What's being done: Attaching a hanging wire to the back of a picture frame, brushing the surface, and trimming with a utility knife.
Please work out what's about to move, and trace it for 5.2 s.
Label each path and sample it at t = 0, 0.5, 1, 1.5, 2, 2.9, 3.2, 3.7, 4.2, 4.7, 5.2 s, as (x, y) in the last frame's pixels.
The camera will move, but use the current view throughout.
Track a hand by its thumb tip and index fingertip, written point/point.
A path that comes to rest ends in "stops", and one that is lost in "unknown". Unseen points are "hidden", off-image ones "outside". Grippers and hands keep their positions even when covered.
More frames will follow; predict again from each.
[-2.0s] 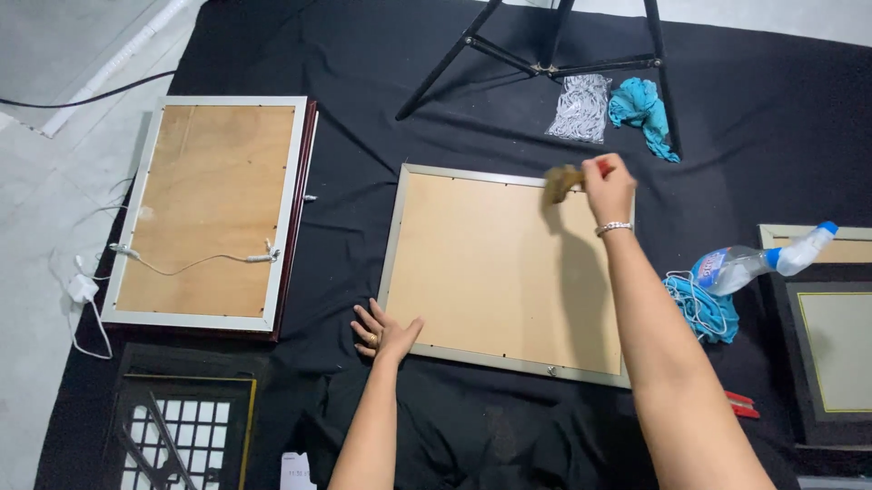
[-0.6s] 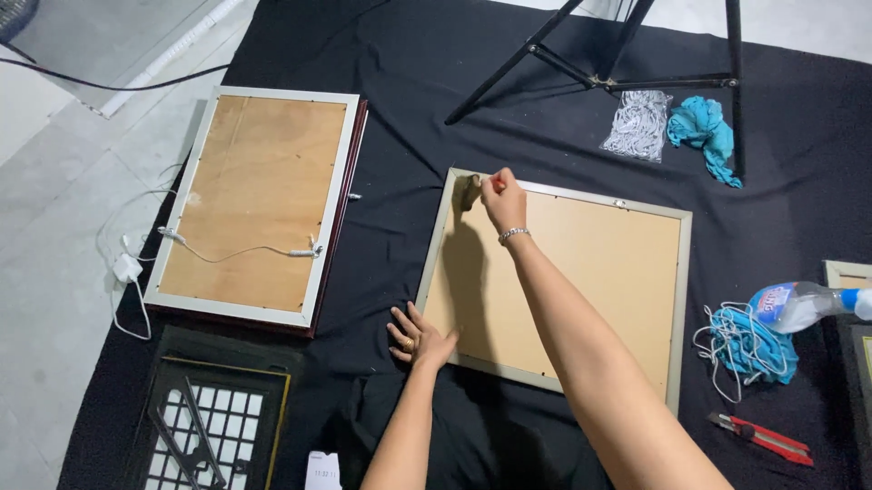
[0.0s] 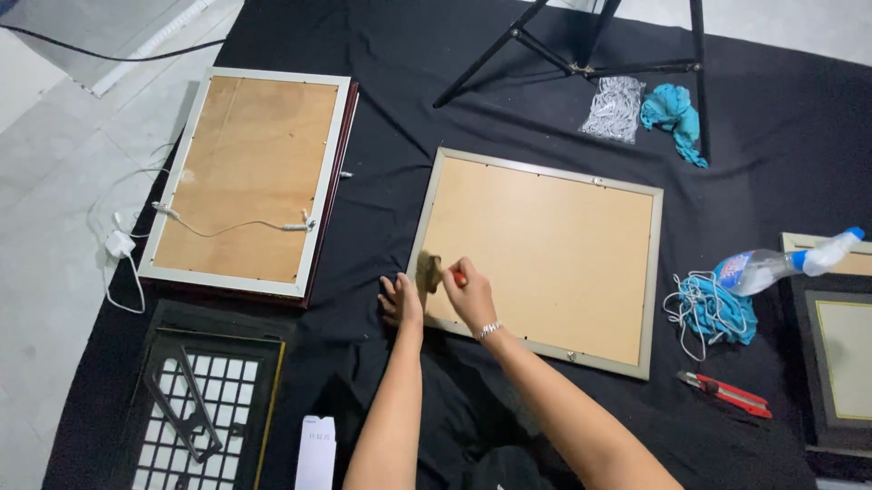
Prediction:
paintbrush with red-tipped wooden handle: (439, 274) (460, 313) (696, 341) (449, 297) (553, 287) (417, 239) (494, 234) (459, 216) (423, 197) (569, 210) (508, 187)
left hand: (395, 274)/(389, 274) (411, 289)/(404, 279) (410, 290)/(408, 288) (403, 285)/(406, 288) (406, 290)/(404, 295) (424, 294)/(403, 294) stops
right hand: (445, 274)/(449, 276) (473, 309)/(476, 308) (702, 335)/(710, 340) (447, 296)/(452, 284) (568, 281)/(569, 283) (423, 227)/(429, 229) (506, 225)/(507, 227) (663, 229)/(670, 233) (435, 182)/(439, 188) (592, 195)/(594, 199) (633, 180)/(641, 182)

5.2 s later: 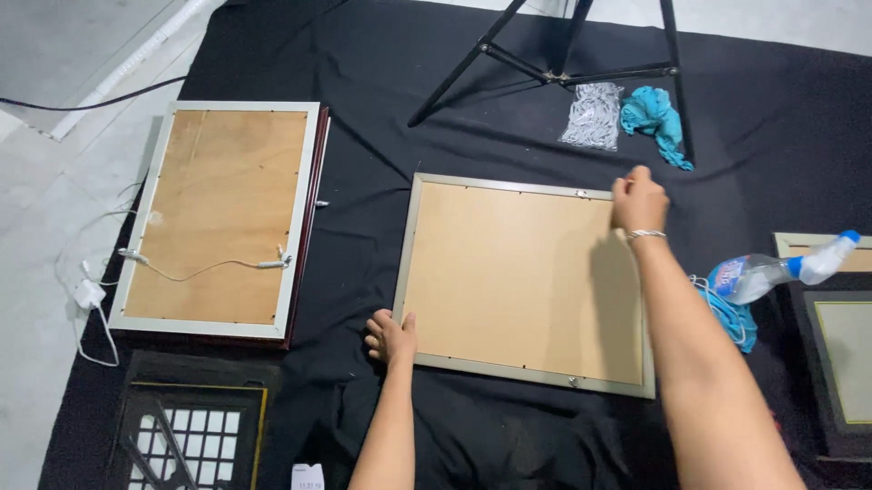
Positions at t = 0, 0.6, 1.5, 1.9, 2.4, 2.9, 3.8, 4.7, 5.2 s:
paintbrush with red-tipped wooden handle: (491, 197) (405, 172) (429, 318) (519, 352) (626, 367) (644, 351) (609, 214) (556, 260) (573, 312)
left hand: (411, 312)/(390, 315) (412, 312)/(391, 313) (381, 297)/(397, 310) (406, 303)/(392, 307) (432, 327)/(396, 301) (447, 326)/(389, 301) (444, 340)/(388, 305) (448, 338)/(391, 304) (427, 313)/(394, 298)
right hand: (619, 181)/(629, 183) (413, 156)/(419, 157) (433, 318)/(438, 319) (532, 352)/(536, 350) (642, 362)/(646, 362) (649, 336)/(655, 341) (610, 203)/(618, 204) (576, 256)/(575, 255) (571, 318)/(574, 303)

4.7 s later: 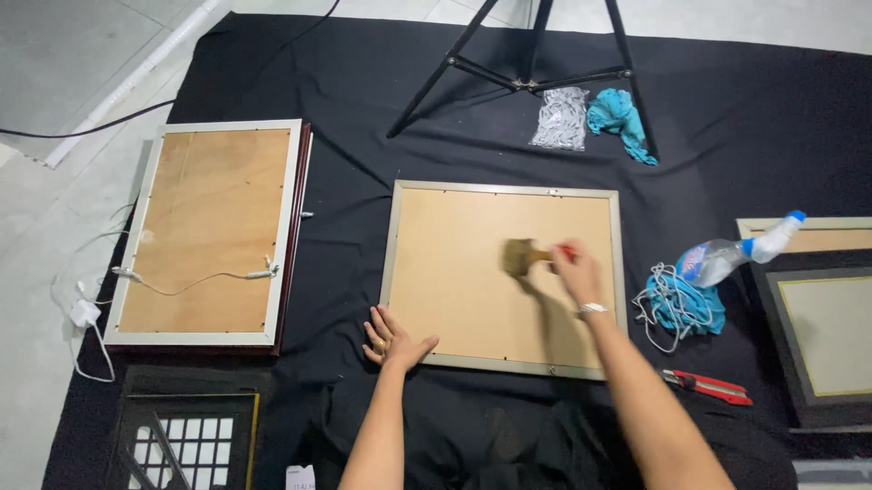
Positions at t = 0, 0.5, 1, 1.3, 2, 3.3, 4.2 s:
paintbrush with red-tipped wooden handle: (534, 256) (553, 305) (412, 329) (544, 346) (635, 349) (713, 357) (713, 357)
left hand: (435, 337)/(380, 307) (415, 314)/(382, 302) (369, 309)/(371, 305) (418, 319)/(407, 307) (467, 355)/(460, 335) (481, 357)/(485, 350) (489, 368)/(491, 351)
right hand: (551, 250)/(551, 250) (550, 308)/(552, 293) (419, 322)/(427, 323) (555, 336)/(560, 336) (645, 347)/(647, 344) (596, 346)/(597, 336) (673, 352)/(678, 356)

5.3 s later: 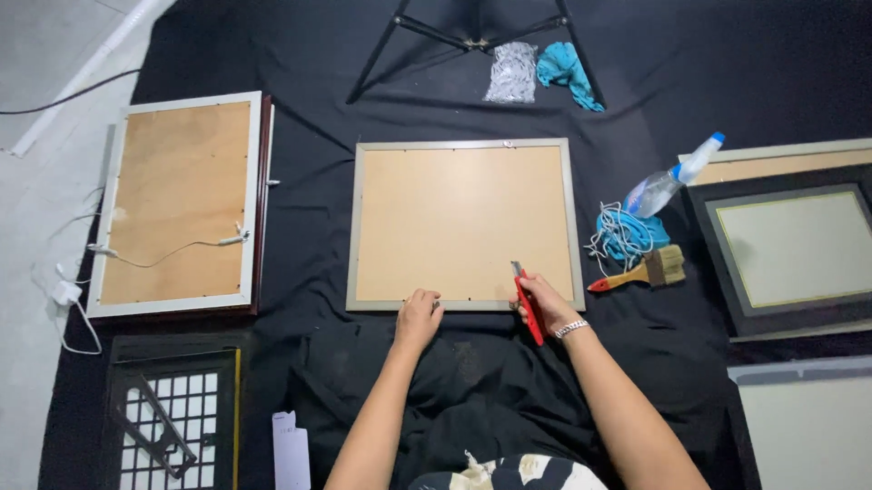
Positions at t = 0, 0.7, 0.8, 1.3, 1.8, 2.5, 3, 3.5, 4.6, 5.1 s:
red utility knife: (527, 304) (497, 297) (497, 296) (499, 290) (496, 278) (504, 309) (537, 304) (533, 303) (529, 303) (601, 290)
left hand: (442, 309)/(438, 297) (451, 319)/(451, 292) (450, 319)/(452, 291) (449, 318)/(454, 293) (452, 318)/(454, 295) (455, 304)/(455, 296) (469, 325)/(467, 305) (467, 324)/(467, 305) (448, 306)/(446, 297) (410, 293)/(409, 301)
right hand: (522, 277)/(522, 280) (494, 301)/(491, 288) (496, 300)/(498, 293) (495, 294)/(492, 289) (485, 291)/(483, 285) (486, 307)/(482, 300) (541, 304)/(536, 292) (531, 300)/(525, 294) (526, 309)/(532, 288) (599, 288)/(613, 283)

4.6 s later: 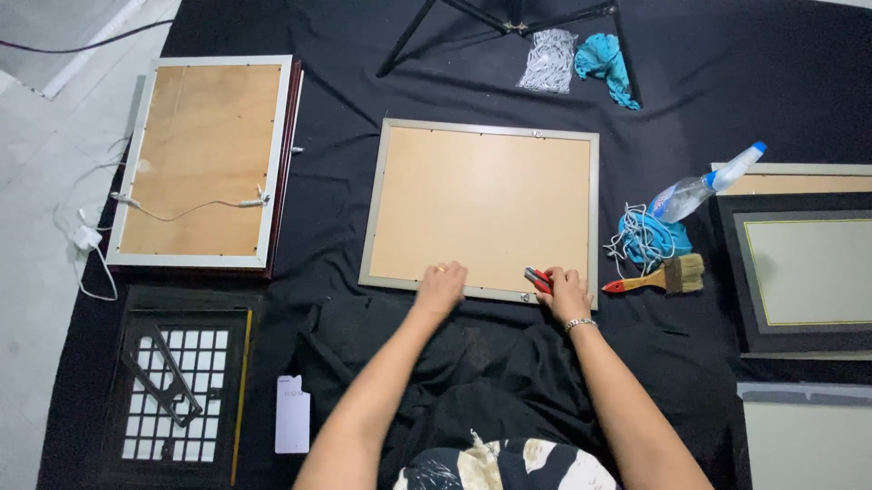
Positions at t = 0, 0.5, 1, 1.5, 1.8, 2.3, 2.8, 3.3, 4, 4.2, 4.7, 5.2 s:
red utility knife: (548, 286) (619, 281) (625, 291) stops
left hand: (462, 283)/(461, 274) (425, 267)/(424, 275) (423, 271)/(421, 275) (422, 273)/(421, 275) (422, 270)/(423, 275) (422, 265)/(414, 268) (380, 255)/(369, 246) (383, 250)/(370, 245) (380, 247)/(371, 247) (381, 247)/(371, 247) (385, 245)/(363, 242) (384, 245)/(363, 240)
right hand: (539, 294)/(547, 274) (613, 281)/(628, 277) (535, 301)/(538, 289) (542, 295)/(537, 288) (539, 298)/(537, 291) (587, 246)/(596, 240) (592, 248)/(606, 251) (591, 250)/(602, 254) (593, 254)/(606, 258) (595, 253)/(606, 258) (596, 206)/(607, 207) (591, 193)/(601, 196)

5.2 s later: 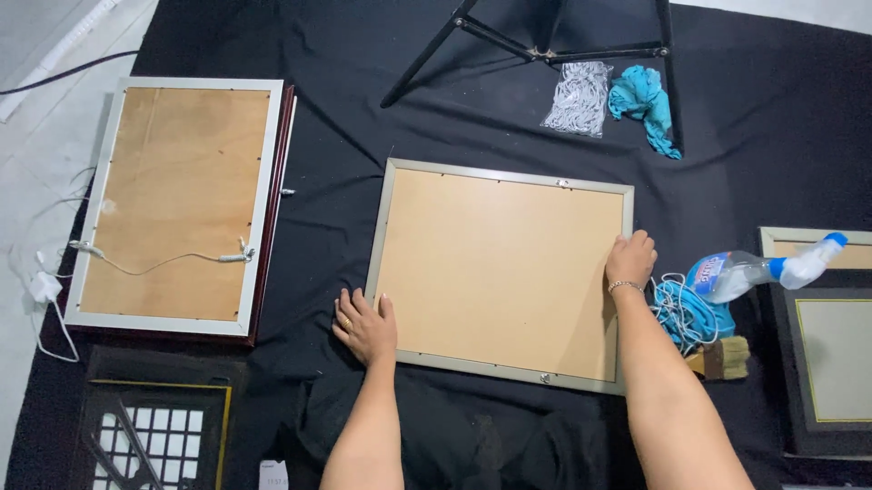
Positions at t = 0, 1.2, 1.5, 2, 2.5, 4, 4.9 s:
right hand: (621, 236)/(632, 240) (565, 193)/(571, 185) (565, 191)/(572, 185) (495, 186)/(506, 175) (471, 185)/(480, 170) (406, 194)/(397, 192) (439, 293)/(441, 272)

